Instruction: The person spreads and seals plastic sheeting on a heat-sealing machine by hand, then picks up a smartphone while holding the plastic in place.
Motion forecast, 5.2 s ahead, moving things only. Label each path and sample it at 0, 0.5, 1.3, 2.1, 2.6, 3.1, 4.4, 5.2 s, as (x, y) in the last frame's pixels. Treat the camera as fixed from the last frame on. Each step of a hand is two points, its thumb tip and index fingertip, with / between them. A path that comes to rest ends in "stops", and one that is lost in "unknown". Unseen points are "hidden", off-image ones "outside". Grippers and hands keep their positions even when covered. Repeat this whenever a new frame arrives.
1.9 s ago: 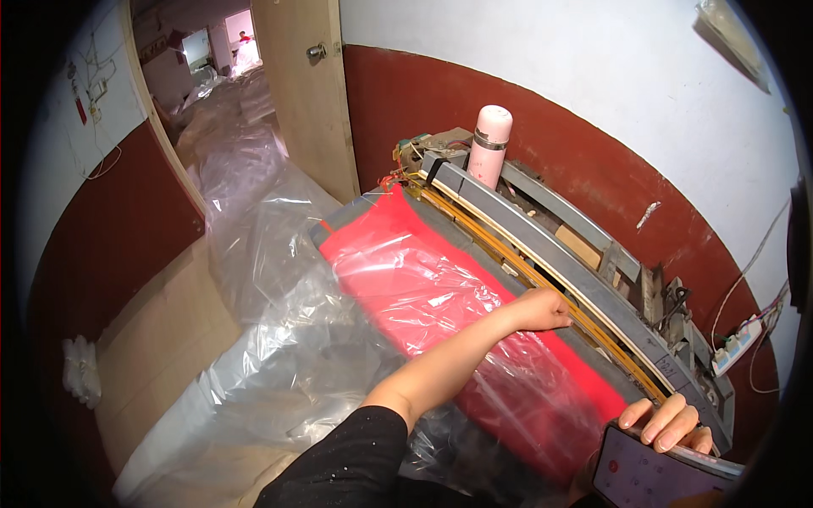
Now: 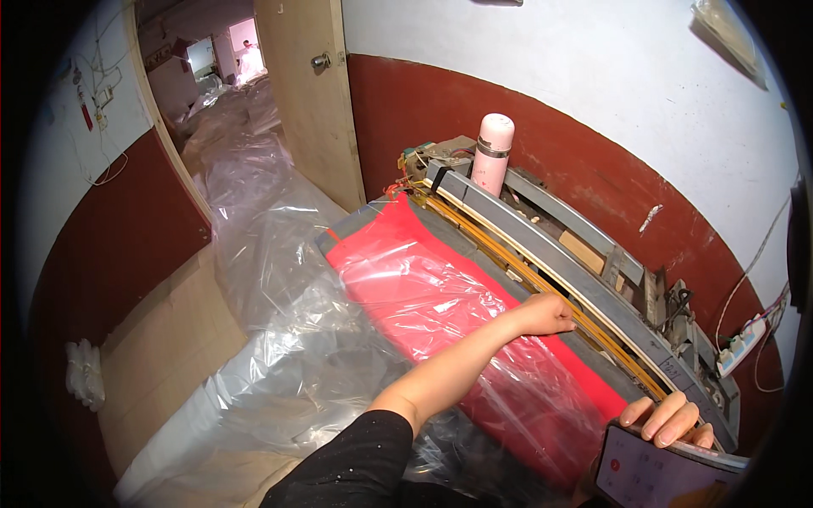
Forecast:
left hand: (572, 326)/(556, 324) (572, 325)/(558, 325) (574, 325)/(556, 324) (575, 322)/(559, 323) (588, 335)/(583, 326) unknown

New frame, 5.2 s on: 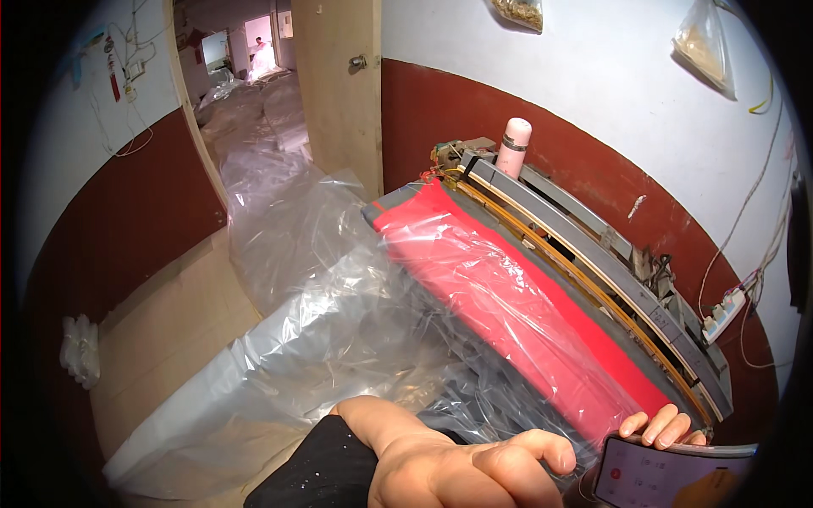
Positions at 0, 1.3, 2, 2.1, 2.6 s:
smartphone: (673, 478) (677, 473) (680, 467) (679, 464) (673, 453)
left hand: outside (480, 463)/(464, 451) (465, 448)/(455, 442) stops
right hand: (701, 457)/(698, 436) (699, 458)/(693, 436) (693, 453)/(697, 426) (691, 456)/(699, 425) (686, 446)/(693, 413)

